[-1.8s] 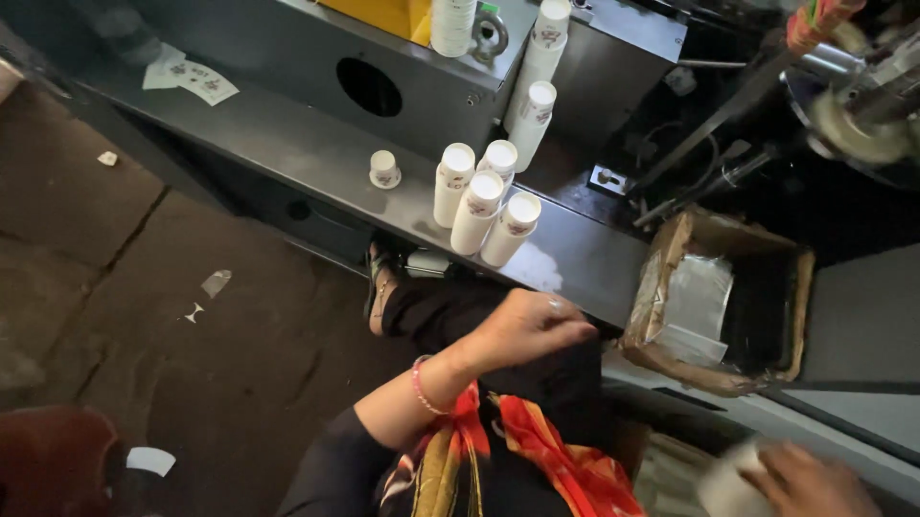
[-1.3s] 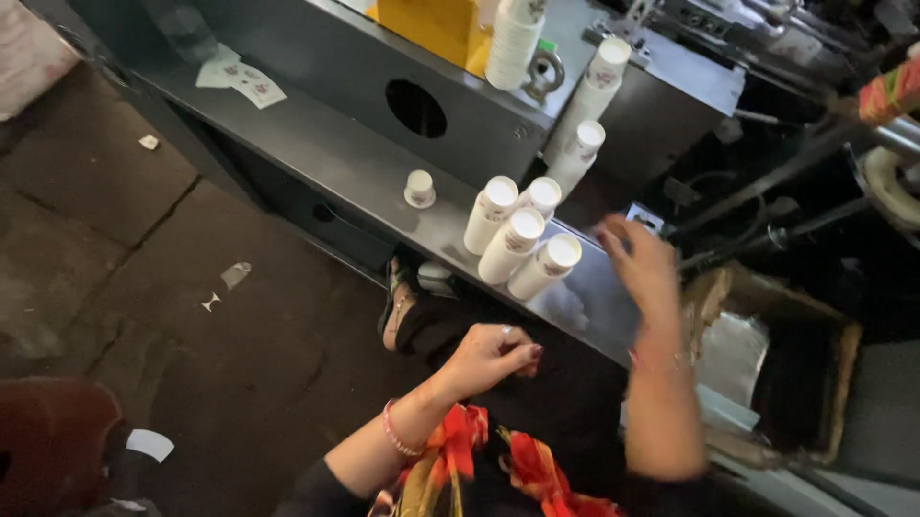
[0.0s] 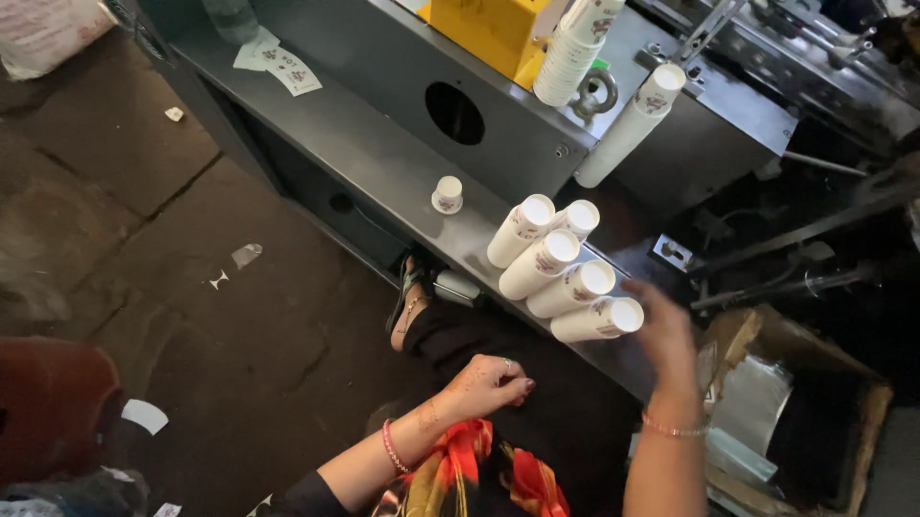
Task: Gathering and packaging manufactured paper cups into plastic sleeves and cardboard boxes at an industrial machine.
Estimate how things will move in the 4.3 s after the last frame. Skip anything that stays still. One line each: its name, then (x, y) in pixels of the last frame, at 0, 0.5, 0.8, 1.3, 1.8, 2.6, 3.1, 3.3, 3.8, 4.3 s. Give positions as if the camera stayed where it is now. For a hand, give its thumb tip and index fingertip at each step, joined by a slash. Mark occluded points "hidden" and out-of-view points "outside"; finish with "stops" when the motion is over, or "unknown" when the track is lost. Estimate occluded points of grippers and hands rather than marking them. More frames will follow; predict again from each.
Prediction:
tall stack of printed paper cups: (630, 126) (638, 142) (652, 191) (748, 351) (741, 356) (730, 422) (633, 337) (630, 339) (621, 340) (623, 316)
left hand: (529, 381)/(524, 391) (513, 376)/(507, 387) (518, 375)/(519, 372) (567, 360)/(595, 348) (571, 363)/(606, 347) (580, 360)/(608, 338) (570, 365)/(590, 340) (573, 367)/(597, 341) (583, 358)/(613, 341) (577, 352)/(592, 339)
right hand: (619, 310)/(626, 286) (592, 180)/(617, 148) (625, 236)/(655, 193) (646, 354)/(659, 318) (639, 360)/(660, 318) (642, 396)/(669, 359) (588, 360)/(599, 334) (600, 363)/(605, 340) (638, 344)/(677, 315) (680, 331)/(710, 302)

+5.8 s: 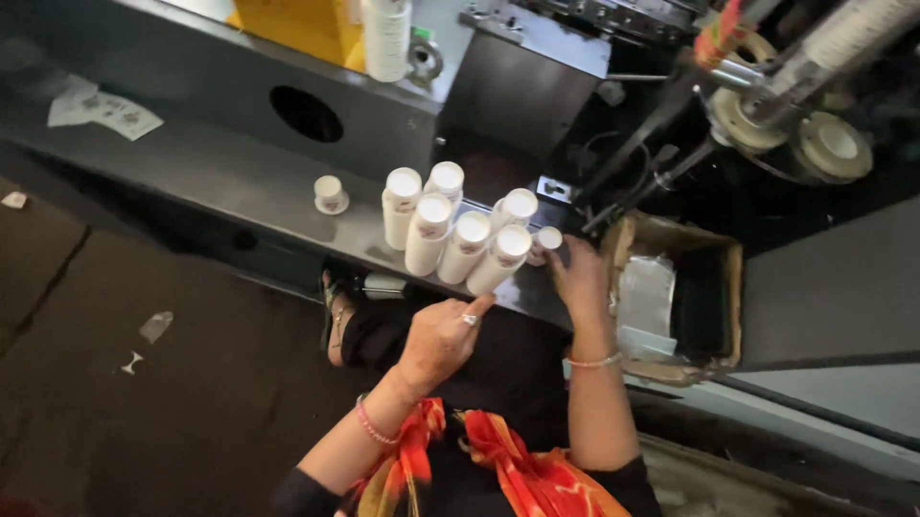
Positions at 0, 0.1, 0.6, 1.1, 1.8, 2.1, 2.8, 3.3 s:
tall stack of printed paper cups: (497, 260) (497, 260) (497, 260) (497, 260) (497, 260) (497, 260) (528, 277) (512, 404)
clear plastic sleeve: hidden hidden (642, 277) (587, 332) (570, 372) (557, 371) (557, 265) (512, 399)
left hand: (478, 315)/(492, 295) (466, 316)/(480, 292) (504, 325)/(517, 305) (572, 324)/(585, 317) (543, 342)/(548, 346) (548, 380)/(541, 373) (487, 290)/(491, 289) (530, 297)/(535, 287)
right hand: (548, 256)/(562, 239) (598, 249)/(604, 237) (634, 299)/(635, 294) (613, 346)/(613, 343) (577, 337)/(573, 342) (539, 324)/(540, 329) (534, 284)/(534, 263) (540, 328)/(534, 327)

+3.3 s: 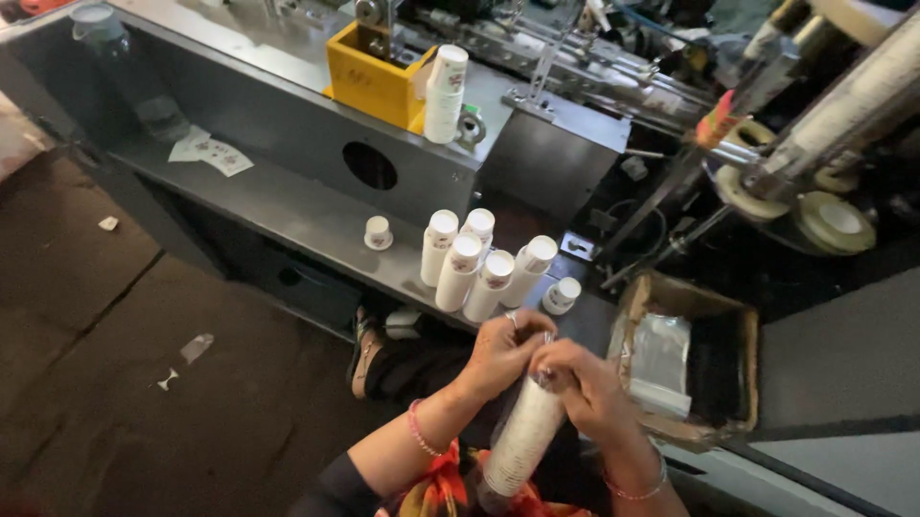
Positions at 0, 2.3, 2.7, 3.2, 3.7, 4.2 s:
long stack of white paper cups: hidden hidden (548, 329) (559, 319) (563, 310) (555, 315)
left hand: (547, 336)/(552, 328) (612, 360)/(616, 367) (483, 270)/(503, 265) (534, 359)/(522, 331) (506, 349)/(498, 347) (509, 349)/(524, 329)

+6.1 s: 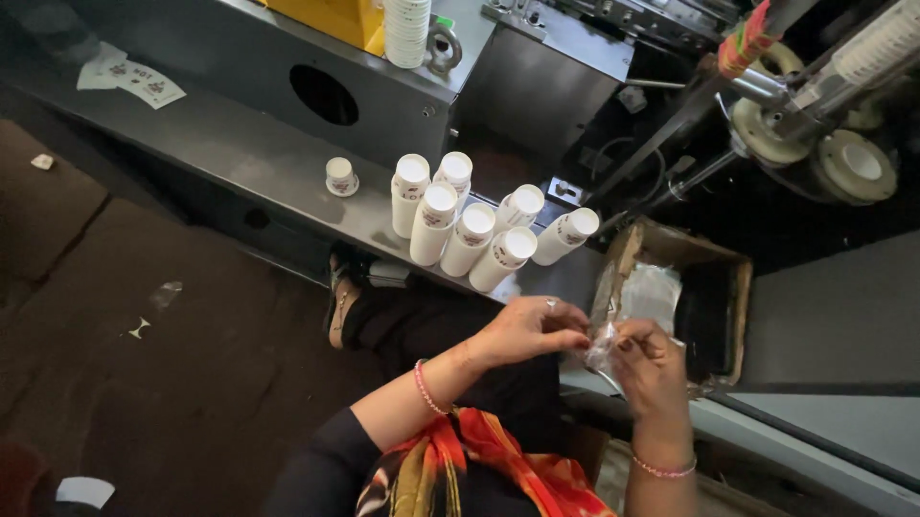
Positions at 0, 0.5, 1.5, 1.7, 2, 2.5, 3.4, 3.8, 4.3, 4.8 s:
long stack of white paper cups: (502, 260) (502, 260) (502, 260) (502, 260) (523, 268) (467, 360) (687, 478) outside (567, 428) (552, 417)
clear plastic sleeve: (604, 352) (552, 362) (542, 372) (542, 345) (529, 270) (465, 364) (678, 475) outside (566, 428) (552, 417)
left hand: (576, 333)/(582, 320) (556, 319)/(537, 327) (528, 378)/(522, 365) (521, 349)/(518, 346) (498, 265)/(502, 263) (472, 278)/(475, 269) (567, 375)/(580, 376) (528, 500)/(530, 499) (534, 421)/(547, 423) (525, 428)/(548, 421)
right hand: (621, 341)/(616, 340) (571, 352)/(572, 337) (534, 328)/(532, 328) (536, 304)/(537, 310) (547, 244)/(540, 237) (494, 286)/(492, 282) (716, 503)/(722, 508) outside (561, 442)/(558, 431) (540, 420)/(542, 409)

